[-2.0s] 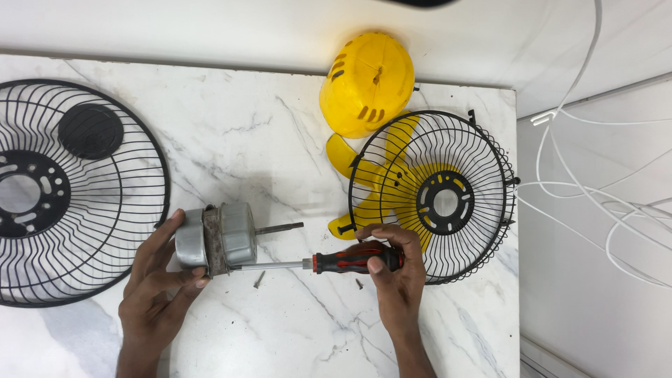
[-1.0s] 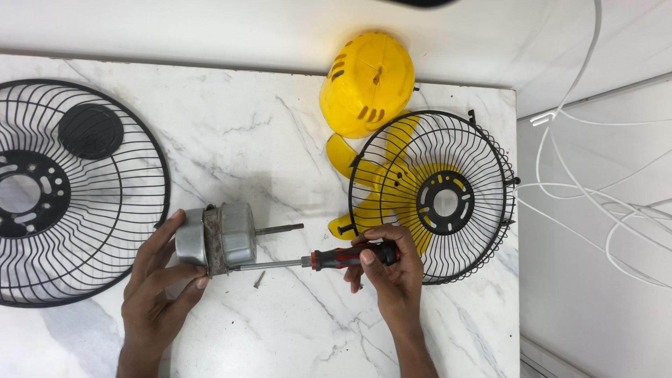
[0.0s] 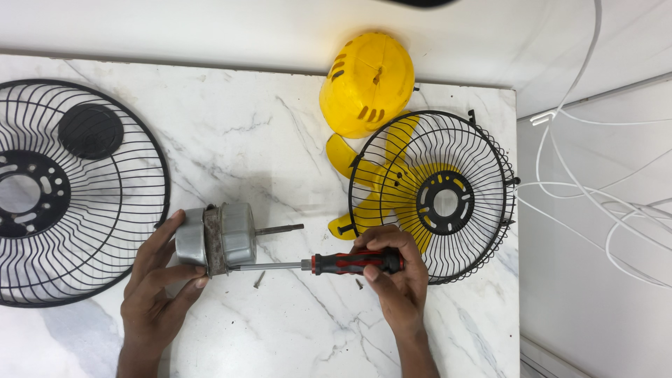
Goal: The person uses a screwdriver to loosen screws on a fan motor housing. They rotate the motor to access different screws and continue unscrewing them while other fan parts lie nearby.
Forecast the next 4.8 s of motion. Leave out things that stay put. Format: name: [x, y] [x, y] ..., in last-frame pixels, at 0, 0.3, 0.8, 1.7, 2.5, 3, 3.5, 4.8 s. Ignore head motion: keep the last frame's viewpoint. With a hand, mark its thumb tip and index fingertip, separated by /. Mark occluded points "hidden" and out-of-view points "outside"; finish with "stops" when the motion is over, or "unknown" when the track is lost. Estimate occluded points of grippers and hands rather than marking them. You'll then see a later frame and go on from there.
right hand: [371, 266]/[374, 247] [368, 268]/[375, 248] [368, 271]/[374, 247] [377, 254]/[375, 233] [369, 249]/[369, 237] [370, 257]/[372, 243] [368, 262]/[376, 243] [365, 266]/[372, 245]

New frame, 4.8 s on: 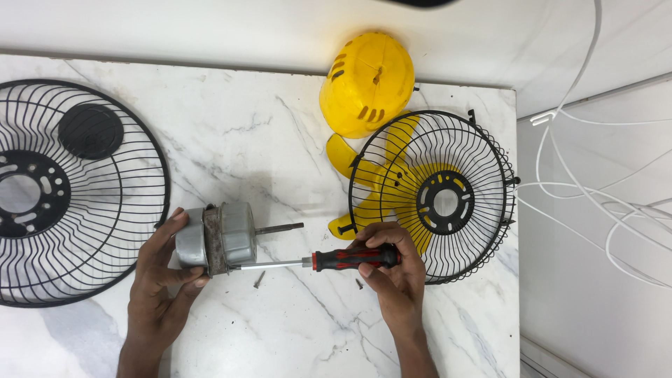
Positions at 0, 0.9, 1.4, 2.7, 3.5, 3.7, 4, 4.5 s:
right hand: [365, 265]/[372, 245] [366, 262]/[375, 242] [370, 252]/[368, 239] [372, 249]/[371, 234] [370, 261]/[373, 246] [365, 254]/[369, 242] stops

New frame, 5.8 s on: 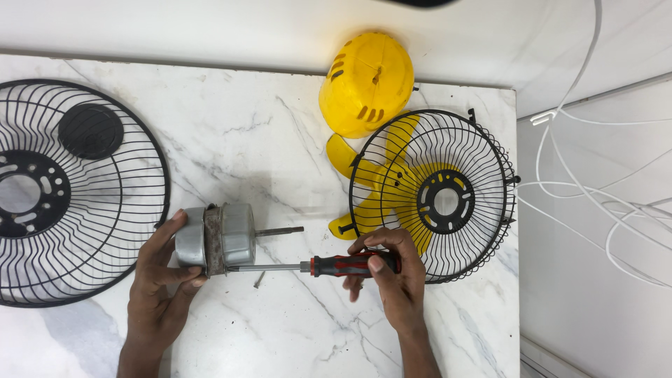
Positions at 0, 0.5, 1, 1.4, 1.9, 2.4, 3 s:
right hand: [369, 259]/[370, 244] [370, 260]/[372, 246] [371, 256]/[370, 242] [370, 272]/[374, 252] [357, 260]/[366, 244] [394, 253]/[372, 251] [363, 262]/[370, 244]

